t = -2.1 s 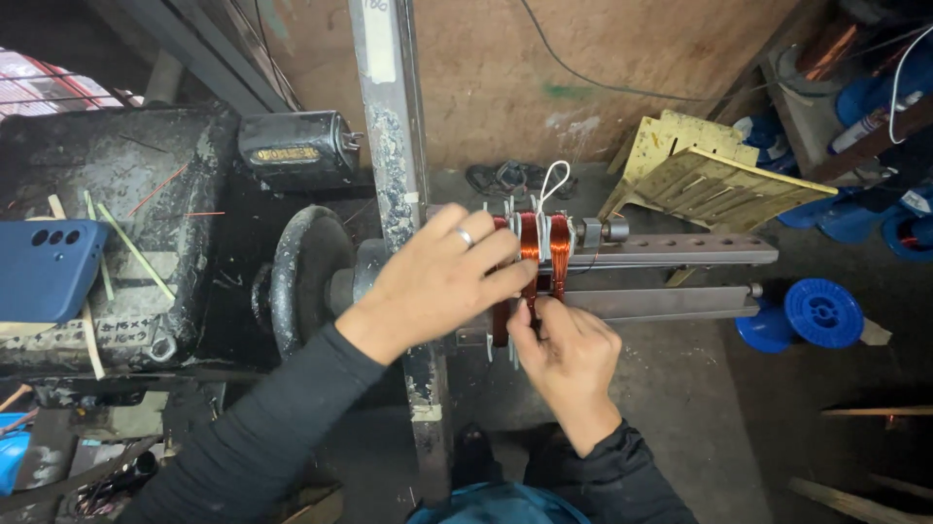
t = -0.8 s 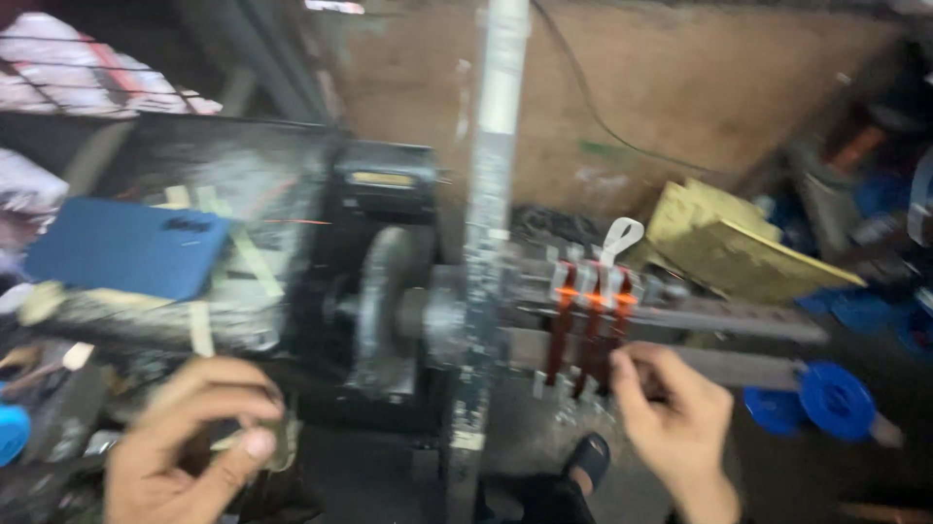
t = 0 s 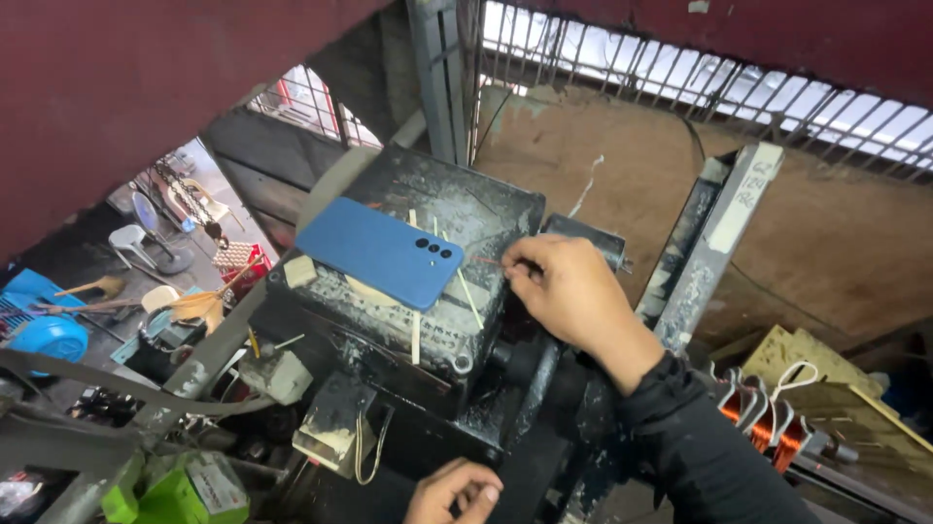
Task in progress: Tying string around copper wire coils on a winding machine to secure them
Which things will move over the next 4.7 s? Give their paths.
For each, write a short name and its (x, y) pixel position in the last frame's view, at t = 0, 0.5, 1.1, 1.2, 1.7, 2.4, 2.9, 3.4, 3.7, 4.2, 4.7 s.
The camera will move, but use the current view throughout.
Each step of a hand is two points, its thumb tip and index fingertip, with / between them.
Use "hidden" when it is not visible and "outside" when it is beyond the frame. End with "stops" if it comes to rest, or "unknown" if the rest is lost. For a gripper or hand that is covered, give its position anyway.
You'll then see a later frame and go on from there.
short piece of thin copper tie wire: (493, 261) (497, 243) (734, 364) (778, 462) (741, 510) hidden hidden hidden hidden hidden hidden
left hand: (493, 488)/(499, 485) (515, 499)/(517, 505) (558, 512)/(564, 517) outside (711, 468)/(700, 449) (695, 449)/(693, 449) (697, 451)/(688, 457) (701, 465)/(702, 451) (700, 455)/(707, 459) (718, 454)/(707, 455) (722, 448)/(708, 455)
right hand: (521, 277)/(506, 270) (535, 260)/(505, 238) (781, 386)/(786, 408) (816, 483)/(811, 487) outside/(759, 522) (768, 496)/(763, 493) (752, 491)/(745, 469) (735, 476)/(734, 480) (716, 473)/(725, 483) (722, 499)/(734, 483) (709, 492)/(721, 471)

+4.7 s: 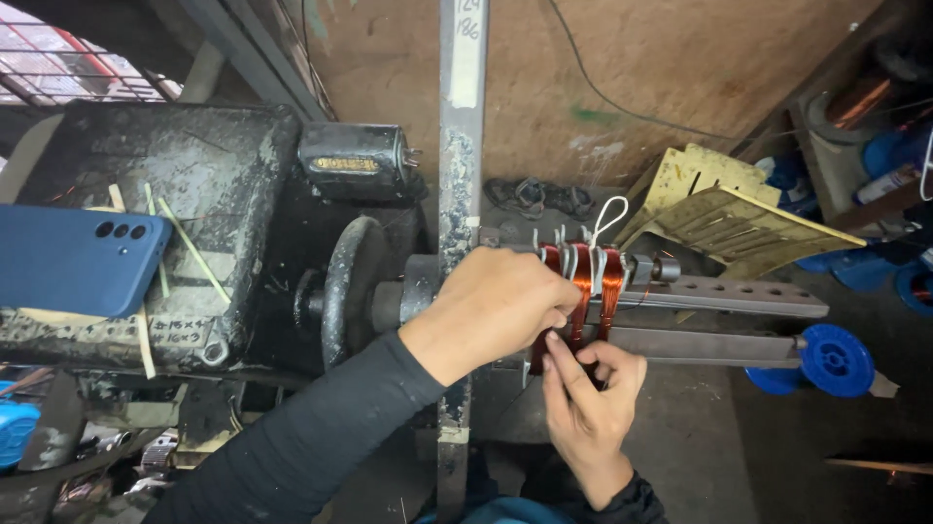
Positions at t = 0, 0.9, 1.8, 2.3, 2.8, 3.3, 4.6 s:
right hand: (553, 355)/(555, 333) (536, 347)/(557, 334) (547, 329)/(558, 343) (546, 332)/(561, 328) (545, 329)/(562, 337) (565, 342)/(566, 323) (563, 364)/(565, 318)

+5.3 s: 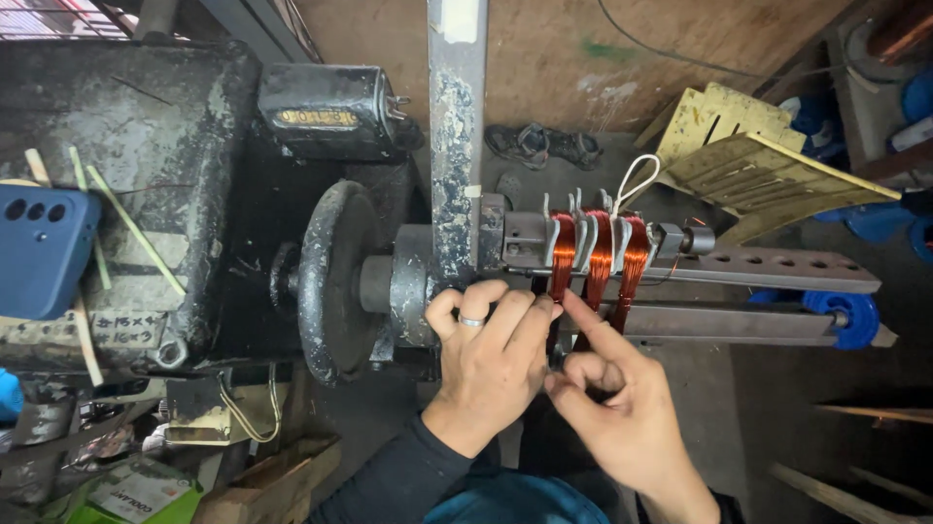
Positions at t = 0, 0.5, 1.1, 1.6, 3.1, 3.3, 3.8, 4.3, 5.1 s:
left hand: (550, 308)/(546, 316) (555, 302)/(546, 313) (554, 334)/(547, 308) (544, 337)/(550, 310) (529, 329)/(541, 305) (539, 315)/(530, 326) (544, 302)/(532, 326) (545, 300)/(538, 315) (539, 311)/(543, 306)
right hand: (550, 380)/(566, 290) (523, 408)/(568, 280) (544, 400)/(568, 298) (537, 395)/(566, 285) (579, 321)/(573, 304) (575, 335)/(574, 316) (570, 348)/(569, 318) (578, 344)/(567, 319) (580, 358)/(578, 315)

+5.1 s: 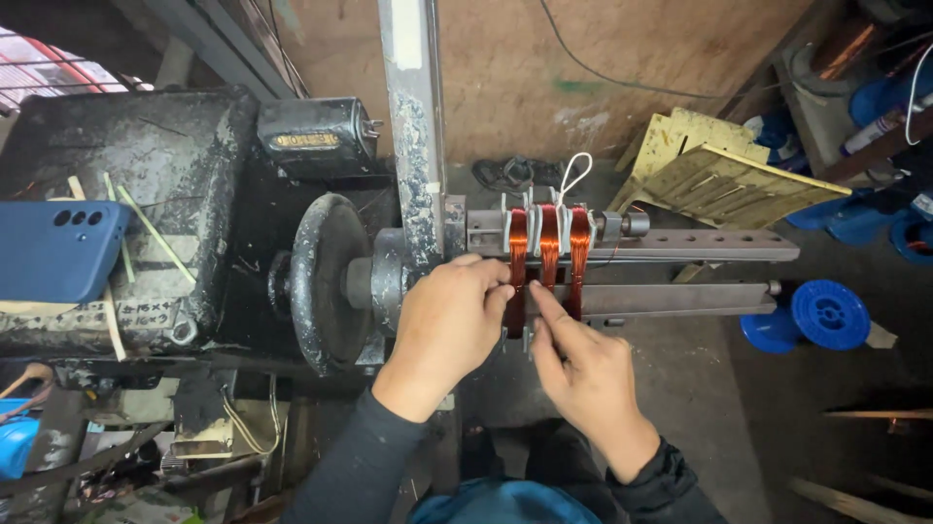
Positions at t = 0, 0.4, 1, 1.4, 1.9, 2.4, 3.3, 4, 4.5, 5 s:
left hand: (502, 288)/(507, 286) (499, 287)/(510, 298) (512, 284)/(515, 289) (504, 282)/(514, 281) (505, 275)/(503, 293) (513, 300)/(508, 292) (512, 298)/(518, 297) (502, 305)/(510, 305) (512, 295)/(517, 291) (512, 295)/(515, 288)
right hand: (541, 327)/(534, 287) (532, 335)/(520, 291) (539, 345)/(537, 298) (523, 358)/(532, 293) (545, 340)/(512, 296) (558, 342)/(541, 296) (540, 325)/(522, 284) (528, 274)/(535, 285) (536, 340)/(533, 292) (538, 352)/(532, 287)

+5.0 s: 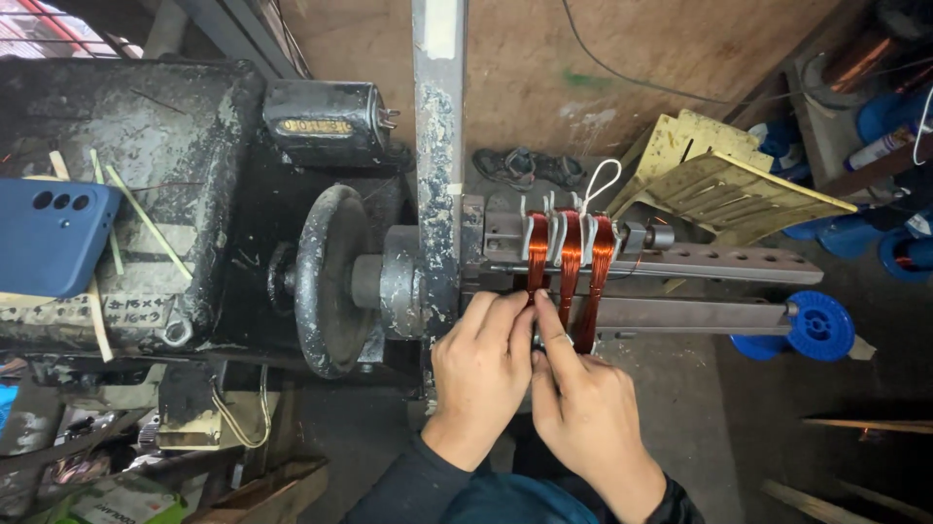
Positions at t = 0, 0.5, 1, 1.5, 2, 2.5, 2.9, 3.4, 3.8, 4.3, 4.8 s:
left hand: (525, 307)/(527, 299) (527, 305)/(525, 290) (522, 301)/(526, 290) (518, 294)/(527, 291) (515, 288)/(524, 287) (511, 294)/(528, 286) (507, 295)/(516, 288) (520, 297)/(523, 293) (518, 297)/(526, 287) (520, 306)/(521, 305) (527, 306)/(526, 297)
right hand: (545, 364)/(543, 298) (545, 371)/(543, 289) (540, 364)/(545, 280) (522, 368)/(536, 274) (524, 381)/(543, 282) (517, 369)/(542, 280) (526, 390)/(543, 288) (522, 388)/(539, 292) (515, 391)/(536, 295) (522, 395)/(543, 295) (527, 396)/(545, 298)

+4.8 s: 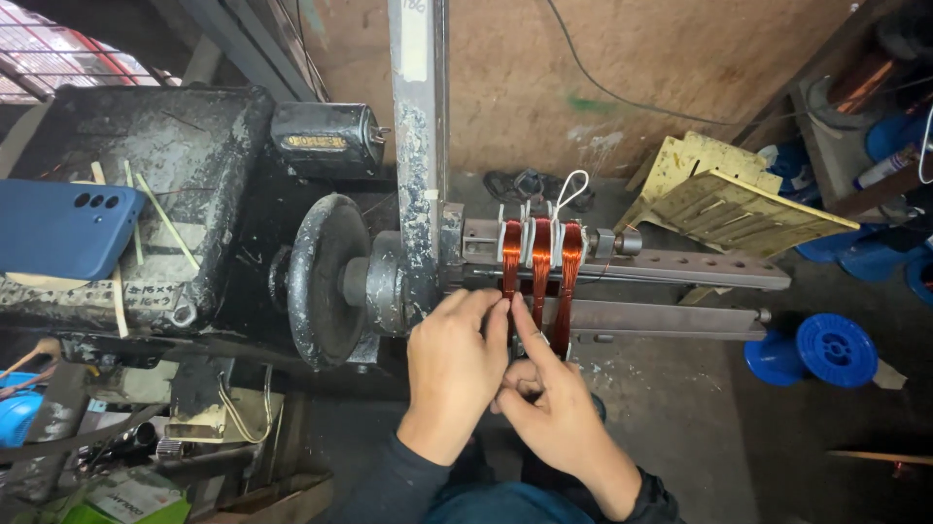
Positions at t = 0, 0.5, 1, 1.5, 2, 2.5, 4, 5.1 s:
right hand: (502, 390)/(518, 297) (502, 388)/(515, 298) (508, 372)/(517, 287) (520, 341)/(515, 294) (502, 290)/(517, 294) (513, 297)/(515, 286) (477, 375)/(523, 286) (488, 391)/(522, 292)

